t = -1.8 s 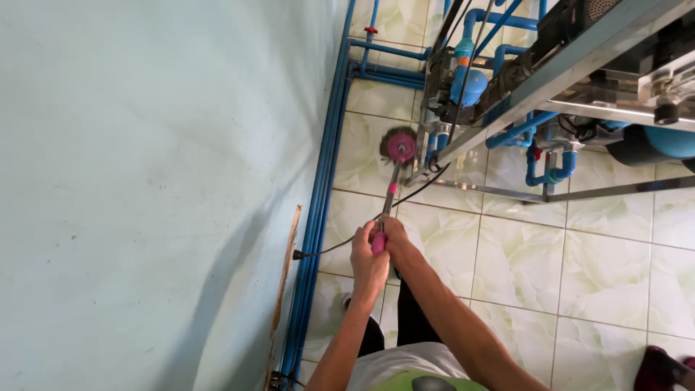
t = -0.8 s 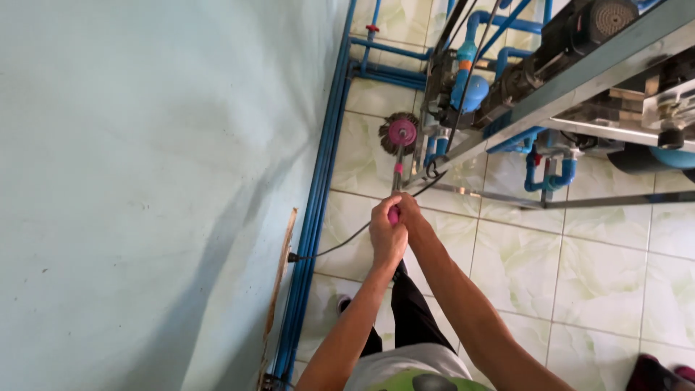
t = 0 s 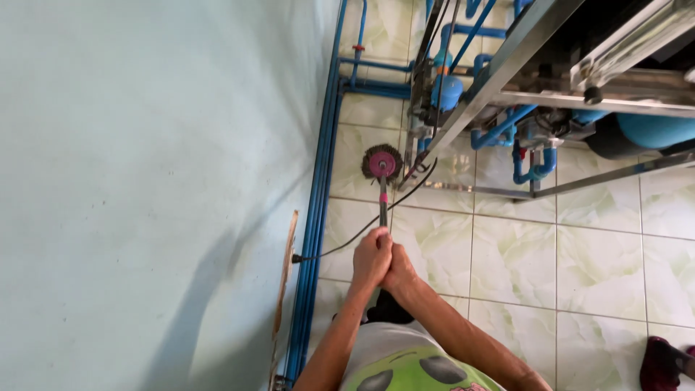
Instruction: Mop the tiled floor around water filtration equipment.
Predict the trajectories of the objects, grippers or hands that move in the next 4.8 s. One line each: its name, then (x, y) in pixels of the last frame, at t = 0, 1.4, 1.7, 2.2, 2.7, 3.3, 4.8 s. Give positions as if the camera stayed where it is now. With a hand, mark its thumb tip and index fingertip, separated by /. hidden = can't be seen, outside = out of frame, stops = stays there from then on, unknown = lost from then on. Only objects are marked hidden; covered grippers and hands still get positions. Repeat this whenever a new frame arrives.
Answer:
pink and steel spin mop: (383, 198) (372, 126) (368, 137) (373, 127) (376, 71) (350, 143) (339, 147)
left hand: (388, 229)/(385, 226) (366, 170)/(361, 166) (363, 174)/(365, 171) (370, 168)/(370, 166) (366, 106)/(369, 108) (338, 182)/(342, 182) (332, 183)/(334, 184)
right hand: (384, 239)/(375, 238) (371, 169)/(369, 165) (367, 174)/(362, 173) (373, 167)/(369, 165) (372, 112)/(367, 110) (342, 182)/(338, 179) (337, 188)/(328, 188)

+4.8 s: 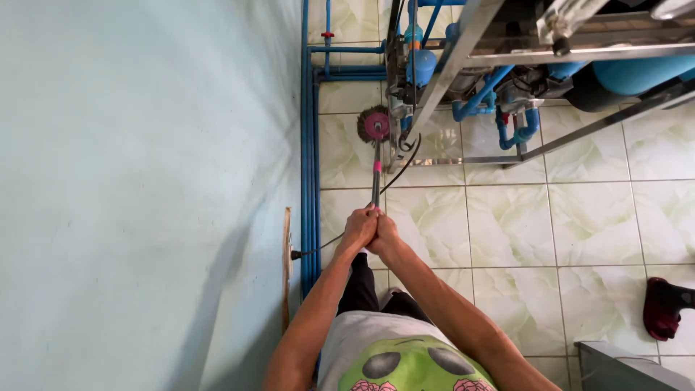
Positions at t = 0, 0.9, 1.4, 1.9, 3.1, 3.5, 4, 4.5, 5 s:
pink and steel spin mop: (377, 167) (378, 129) (375, 53) (374, 130) (369, 30) (339, 9) (319, 10) (354, 10) (354, 25)
left hand: (375, 208)/(375, 206) (382, 165)/(383, 170) (377, 95)/(377, 101) (370, 173)/(371, 178) (383, 87)/(386, 96) (339, 67)/(348, 72) (347, 65)/(345, 69) (360, 64)/(361, 66) (356, 88)/(359, 86)
right hand: (376, 207)/(367, 209) (380, 171)/(372, 167) (378, 103)/(368, 104) (371, 173)/(366, 171) (366, 93)/(373, 84) (323, 70)/(330, 62) (335, 67)/(337, 61) (353, 73)/(355, 66) (340, 84)/(348, 70)

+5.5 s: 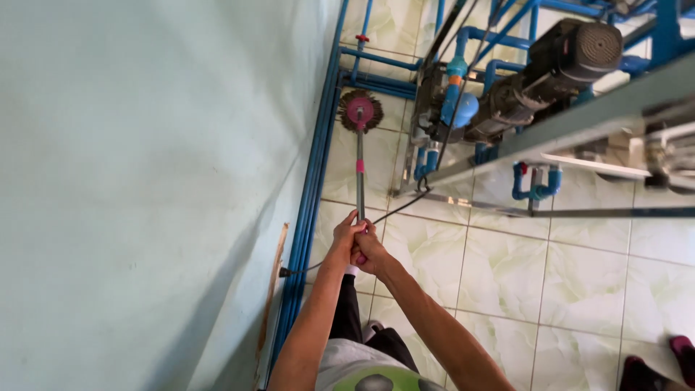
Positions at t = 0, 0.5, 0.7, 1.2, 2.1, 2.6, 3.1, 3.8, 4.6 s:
pink and steel spin mop: (359, 166) (359, 275) (361, 294) (367, 207) (379, 261) (395, 206) (379, 250) (397, 197) (383, 257)
left hand: (365, 223)/(361, 208) (362, 324)/(365, 320) (365, 336)/(370, 336) (374, 254)/(362, 241) (373, 318)/(364, 293) (394, 255)/(383, 235) (375, 305)/(364, 281) (399, 246)/(386, 226) (384, 308)/(371, 284)
right hand: (352, 233)/(364, 218) (352, 340)/(355, 335) (353, 354)/(355, 349) (360, 265)/(364, 261) (360, 330)/(364, 328) (384, 253)/(382, 265) (365, 313)/(363, 319) (388, 246)/(388, 256) (374, 313)/(374, 327)

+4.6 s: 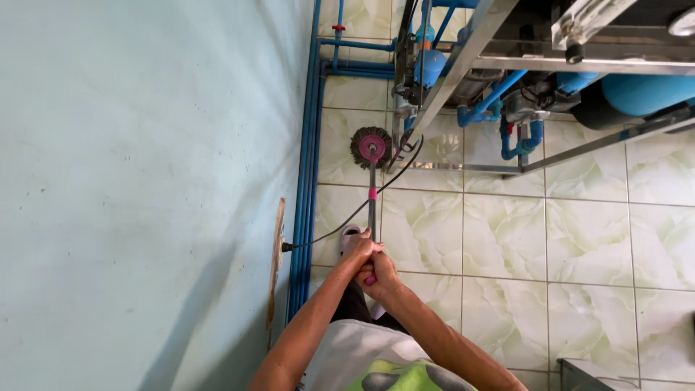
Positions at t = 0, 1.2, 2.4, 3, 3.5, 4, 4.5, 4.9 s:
pink and steel spin mop: (372, 193) (369, 186) (367, 116) (344, 147) (319, 69) (314, 109) (346, 83) (318, 87)
left hand: (381, 243)/(366, 226) (380, 236)/(362, 217) (383, 165)/(369, 155) (365, 200)/(358, 195) (338, 119)/(343, 127) (320, 173)/(312, 162) (347, 138)/(332, 113) (323, 142)/(311, 123)
right hand: (370, 246)/(371, 257) (363, 240)/(366, 249) (372, 169)/(376, 175) (366, 203)/(367, 214) (341, 120)/(334, 127) (315, 147)/(326, 138) (354, 120)/(353, 120) (330, 128)/(329, 129)

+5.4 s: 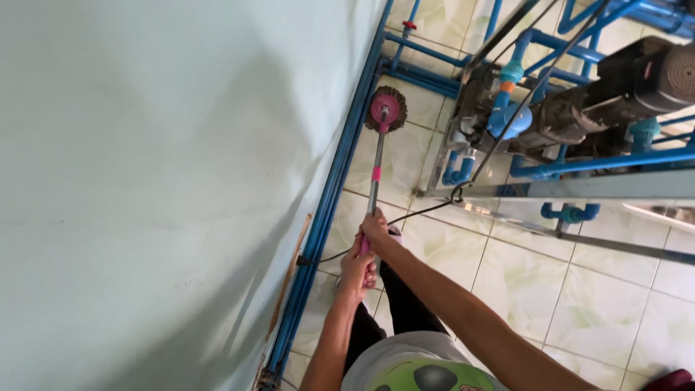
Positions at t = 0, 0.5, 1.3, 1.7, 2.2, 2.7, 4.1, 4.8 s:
pink and steel spin mop: (377, 174) (401, 208) (440, 50) outside outside outside outside outside
left hand: (374, 253)/(359, 232) (384, 295)/(375, 261) (420, 146)/(410, 109) (438, 26)/(426, 1) outside outside outside outside
right hand: (369, 215)/(367, 215) (381, 250)/(382, 248) (413, 110)/(408, 115) (429, 32)/(423, 38) outside outside outside outside

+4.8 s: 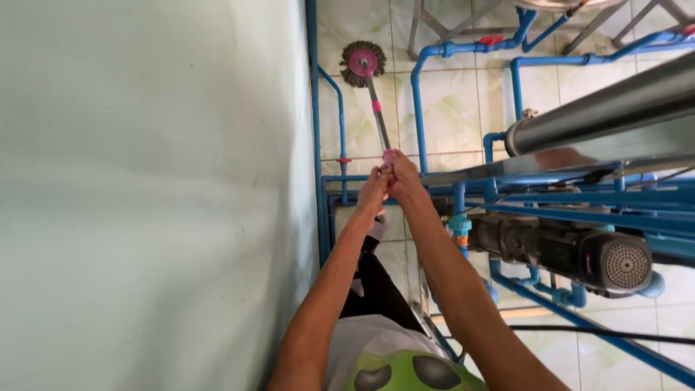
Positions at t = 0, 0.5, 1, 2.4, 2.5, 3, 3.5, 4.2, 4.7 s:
pink and steel spin mop: (376, 106) (391, 128) (392, 117) (408, 112) (405, 123) (407, 167) (387, 158) (397, 128) (405, 77)
left hand: (386, 173)/(377, 168) (399, 184)/(395, 187) (407, 167)/(397, 168) (406, 159)/(402, 149) (408, 173)/(400, 151) (423, 217)/(403, 195) (407, 202)/(390, 180) (425, 176)/(416, 180) (426, 122)/(421, 129)
right hand: (388, 157)/(388, 151) (399, 186)/(393, 185) (414, 179)/(404, 182) (410, 162)/(406, 161) (409, 182)/(406, 179) (423, 230)/(417, 226) (411, 222)/(406, 212) (419, 178)/(421, 185) (421, 130)/(423, 138)

